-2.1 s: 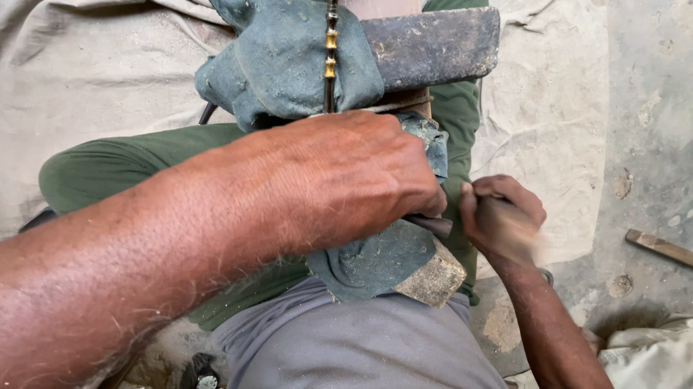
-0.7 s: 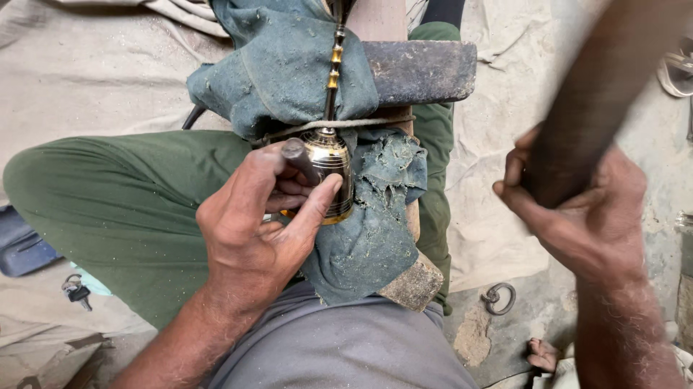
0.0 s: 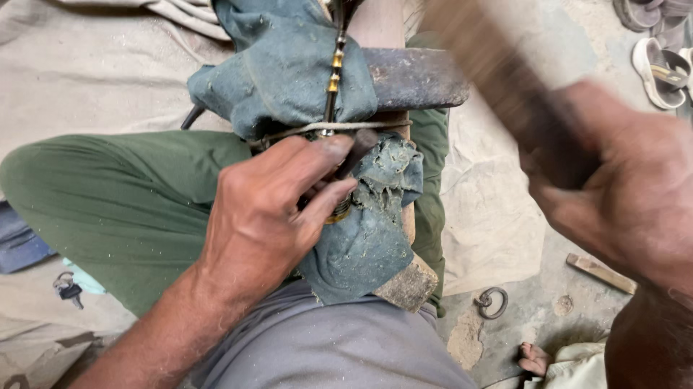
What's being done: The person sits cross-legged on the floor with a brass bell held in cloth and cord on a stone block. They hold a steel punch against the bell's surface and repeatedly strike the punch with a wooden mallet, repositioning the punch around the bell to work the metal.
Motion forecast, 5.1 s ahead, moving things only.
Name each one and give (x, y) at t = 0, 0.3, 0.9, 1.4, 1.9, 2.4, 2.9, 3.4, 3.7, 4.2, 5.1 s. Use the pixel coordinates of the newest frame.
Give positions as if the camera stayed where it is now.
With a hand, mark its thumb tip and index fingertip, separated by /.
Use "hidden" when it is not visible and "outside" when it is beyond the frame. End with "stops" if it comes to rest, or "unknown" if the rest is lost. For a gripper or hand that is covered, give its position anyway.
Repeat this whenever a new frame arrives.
wooden mallet stick: (504, 86) (469, 166) (530, 235) (473, 227) (518, 206) (595, 162) (468, 67) (497, 86) (575, 154) (478, 227) (510, 220)
steel punch: (353, 156) (381, 165) (408, 180) (399, 197) (394, 179) (328, 134) (311, 140) (363, 145) (392, 164) (402, 202) (401, 189)
left hand: (350, 189)/(343, 144) (356, 199)/(370, 157) (382, 208)/(424, 176) (372, 177)/(402, 191) (357, 191)/(403, 171) (344, 170)/(330, 123) (332, 168)/(307, 140) (353, 185)/(355, 137) (361, 186)/(386, 154) (353, 187)/(392, 190) (363, 176)/(393, 181)
right hand: (526, 157)/(518, 124) (507, 206)/(501, 192) (449, 241)/(463, 234) (440, 233)/(452, 225) (448, 230)/(458, 217) (513, 179)/(532, 159) (518, 118)/(533, 83) (490, 151)/(496, 133) (489, 198)/(503, 181) (444, 233)/(454, 226) (444, 221)/(459, 214)

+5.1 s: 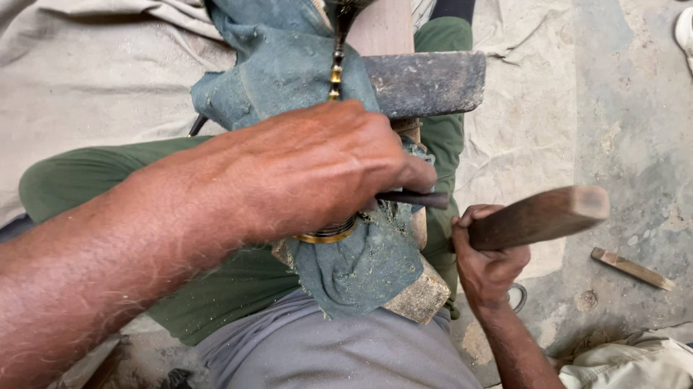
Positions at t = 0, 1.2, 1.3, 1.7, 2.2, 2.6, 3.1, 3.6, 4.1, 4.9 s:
wooden mallet stick: (533, 219) (426, 76) (482, 40) (457, 61) (474, 131) (509, 190) (525, 147) (518, 83) (593, 25) (575, 97)
steel punch: (412, 198) (298, 143) (296, 141) (337, 135) (377, 145) (408, 179) (385, 140) (373, 131) (310, 119) (391, 134)
left hand: (370, 184)/(403, 189) (333, 170)/(292, 151) (334, 170)/(291, 151) (347, 178)/(324, 132) (362, 186)/(364, 137) (368, 205)/(393, 172) (362, 183)/(403, 123) (360, 175)/(371, 113) (338, 154)/(302, 131) (366, 178)/(379, 127)
right hand: (460, 219)/(476, 213) (536, 104)/(539, 66) (528, 85)/(540, 43) (535, 133)/(524, 84) (513, 179)/(512, 156) (473, 229)/(481, 218) (475, 208)/(489, 188) (528, 155)/(527, 133) (539, 85)/(540, 31) (527, 170)/(539, 146)

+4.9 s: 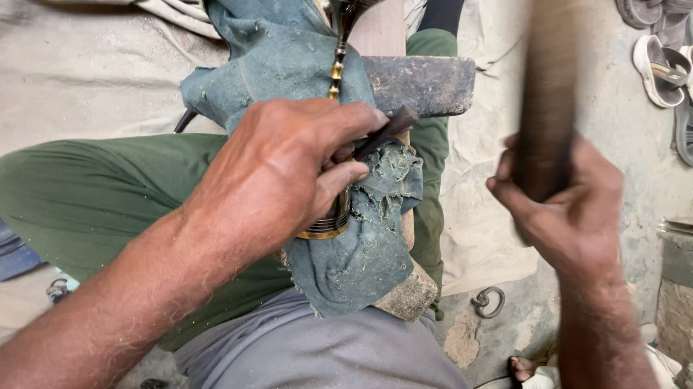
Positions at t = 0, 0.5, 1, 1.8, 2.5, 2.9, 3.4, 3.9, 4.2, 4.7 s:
wooden mallet stick: (547, 108) (502, 192) (500, 205) (475, 247) (616, 299) (573, 224) (603, 152) (433, 31) (400, 53) (496, 60)
steel punch: (382, 134) (388, 187) (408, 197) (416, 250) (412, 218) (408, 179) (323, 122) (281, 114) (305, 123) (327, 119)
left hand: (358, 176)/(372, 127) (360, 219)/(385, 171) (362, 195)/(393, 182) (397, 225)/(391, 230) (384, 202)/(381, 204) (385, 200)/(437, 162) (335, 168)/(313, 127) (312, 151)/(285, 120) (329, 161)/(300, 123) (339, 166)/(322, 115)
right hand: (505, 174)/(516, 152) (462, 224)/(479, 194) (451, 248)/(467, 237) (454, 216)/(472, 218) (508, 246)/(543, 252) (484, 220)/(501, 223) (504, 199)/(539, 145) (497, 76)/(482, 15) (500, 87)/(466, 36) (497, 130)/(479, 77)

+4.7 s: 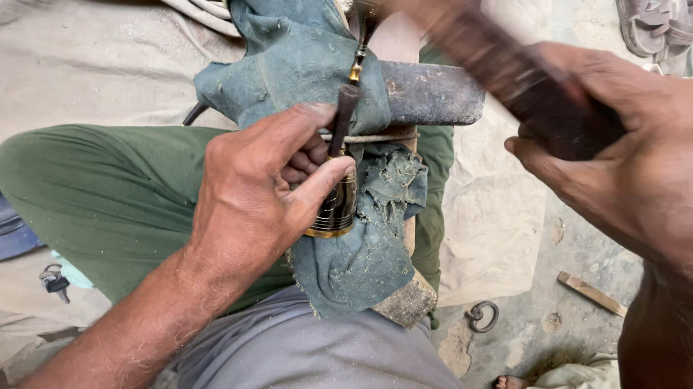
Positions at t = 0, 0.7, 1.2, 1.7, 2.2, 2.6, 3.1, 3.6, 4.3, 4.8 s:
wooden mallet stick: (509, 76) (552, 108) (486, 170) (544, 201) (592, 231) (515, 254) (518, 288) (500, 269) (483, 257) (476, 190)
steel punch: (341, 121) (362, 146) (377, 163) (390, 185) (389, 206) (378, 225) (257, 178) (257, 171) (251, 162) (345, 150)
black and brass bell-shaped goblet: (351, 135) (351, 135) (351, 135) (351, 135) (351, 135) (351, 135) (351, 135) (323, 125) (363, 121) (363, 121)
left hand: (349, 169)/(337, 118) (354, 182)/(355, 132) (356, 194)/(368, 151) (360, 213)/(384, 180) (354, 221)/(383, 195) (363, 222)/(410, 202) (298, 206)/(263, 165) (269, 217)/(267, 162) (267, 177)/(267, 152) (336, 187)/(345, 128)
right hand: (505, 144)/(491, 91) (520, 178)/(525, 141) (505, 216)/(520, 188) (486, 240)/(524, 206) (485, 249)/(520, 224) (471, 256)/(509, 245) (467, 255)/(495, 251) (446, 246)/(470, 237) (433, 244)/(454, 229) (418, 236)/(430, 223)

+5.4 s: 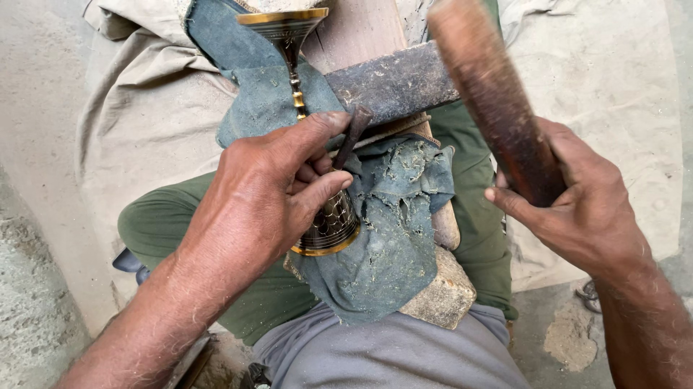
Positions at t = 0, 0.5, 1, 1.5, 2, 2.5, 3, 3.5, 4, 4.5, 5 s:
wooden mallet stick: (496, 103) (518, 96) (487, 122) (462, 122) (382, 104) (324, 87) (364, 123) (571, 122) (521, 217) (535, 201) (532, 185)
steel punch: (351, 138) (358, 144) (353, 149) (336, 152) (308, 171) (301, 178) (305, 186) (224, 268) (267, 212) (262, 197) (245, 201)
black and brass bell-shaped goblet: (301, 111) (301, 111) (301, 111) (301, 111) (301, 111) (301, 111) (301, 111) (301, 111) (301, 111) (307, 150) (305, 148)
left hand: (347, 187)/(345, 124) (349, 186)/(351, 128) (350, 190)/(347, 133) (340, 193)/(329, 138) (329, 197)/(297, 158) (324, 201)/(289, 163) (325, 205)/(296, 177) (277, 241)/(218, 238) (319, 225)/(265, 196) (291, 234)/(284, 175) (275, 213)/(264, 191)
right hand: (494, 200)/(505, 142) (504, 192)/(502, 128) (514, 191)/(514, 128) (511, 176)/(497, 114) (479, 164)/(457, 81) (449, 168)/(417, 75) (471, 184)/(449, 92) (507, 192)/(528, 176) (459, 233)/(471, 223) (466, 224)/(479, 213) (468, 211)/(477, 204)

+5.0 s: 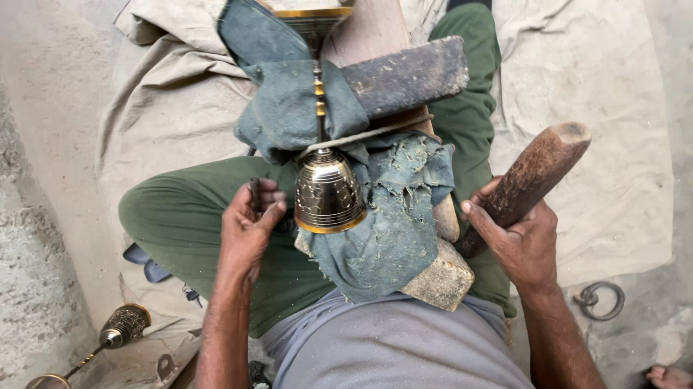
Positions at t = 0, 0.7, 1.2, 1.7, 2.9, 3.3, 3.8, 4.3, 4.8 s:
wooden mallet stick: (527, 182) (545, 189) (634, 69) (314, 134) (509, 131) (586, 184) (618, 189) (646, 76) (414, 103)
steel punch: (256, 194) (279, 185) (294, 197) (298, 197) (376, 167) (412, 192) (292, 147) (326, 171) (316, 180)
left hand: (283, 207)/(274, 186) (311, 204)/(290, 174) (330, 204)/(304, 190) (335, 195)/(313, 195) (366, 202)/(364, 166) (378, 219)/(396, 197) (335, 177)/(306, 122) (346, 195)/(319, 156) (344, 195)/(313, 172)
right hand: (468, 206)/(476, 200) (482, 210)/(491, 205) (533, 192)/(558, 153) (444, 74)/(393, 45) (581, 165)/(576, 146) (537, 222)/(549, 210) (520, 228)/(545, 209) (534, 205)/(564, 135) (536, 131)/(498, 75)

